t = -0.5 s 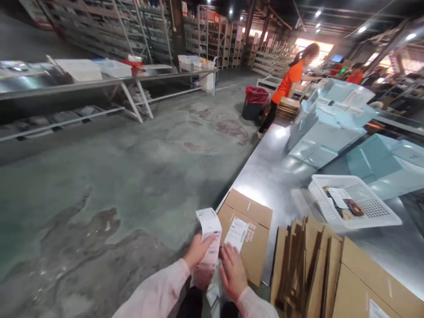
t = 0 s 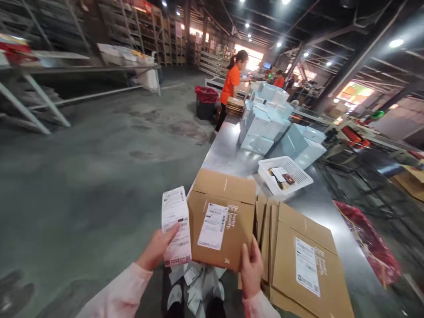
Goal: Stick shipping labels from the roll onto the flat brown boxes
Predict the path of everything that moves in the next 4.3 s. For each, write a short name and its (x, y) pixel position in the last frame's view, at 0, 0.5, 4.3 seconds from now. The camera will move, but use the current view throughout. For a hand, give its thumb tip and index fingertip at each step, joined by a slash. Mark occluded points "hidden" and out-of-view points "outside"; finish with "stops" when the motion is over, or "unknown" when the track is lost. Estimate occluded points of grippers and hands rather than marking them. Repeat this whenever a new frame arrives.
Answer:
strip of shipping labels: (184, 250) (203, 249) (174, 242)
flat brown cardboard box: (221, 220) (313, 268) hidden
flat brown cardboard box: hidden (193, 228) (317, 279)
right hand: (246, 246)/(251, 236) (254, 282)/(253, 262) (329, 276)/(336, 276)

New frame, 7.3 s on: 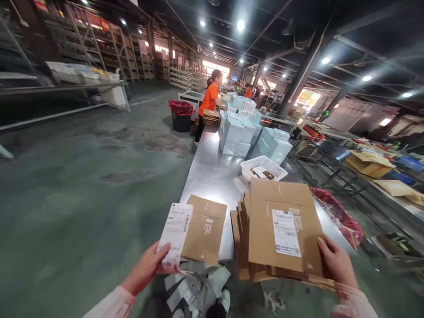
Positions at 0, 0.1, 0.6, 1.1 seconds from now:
strip of shipping labels: (175, 236) (177, 241) (183, 259) (181, 258)
left hand: (174, 242)/(178, 240) (176, 247)/(181, 246) (186, 249)/(188, 251) (184, 247)/(184, 255)

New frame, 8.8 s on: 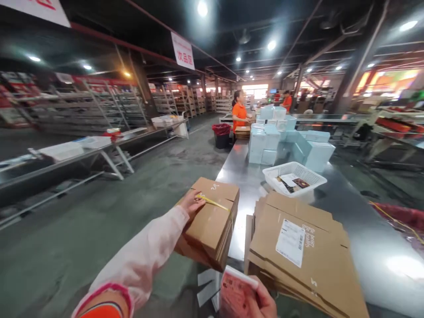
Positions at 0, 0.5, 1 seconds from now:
strip of shipping labels: hidden (160, 243) (167, 227)
bundle of flat boxes with yellow strap: (209, 216) (198, 210) (206, 215)
left hand: (201, 191)/(203, 192) (164, 219)/(170, 222) (173, 205)/(178, 211)

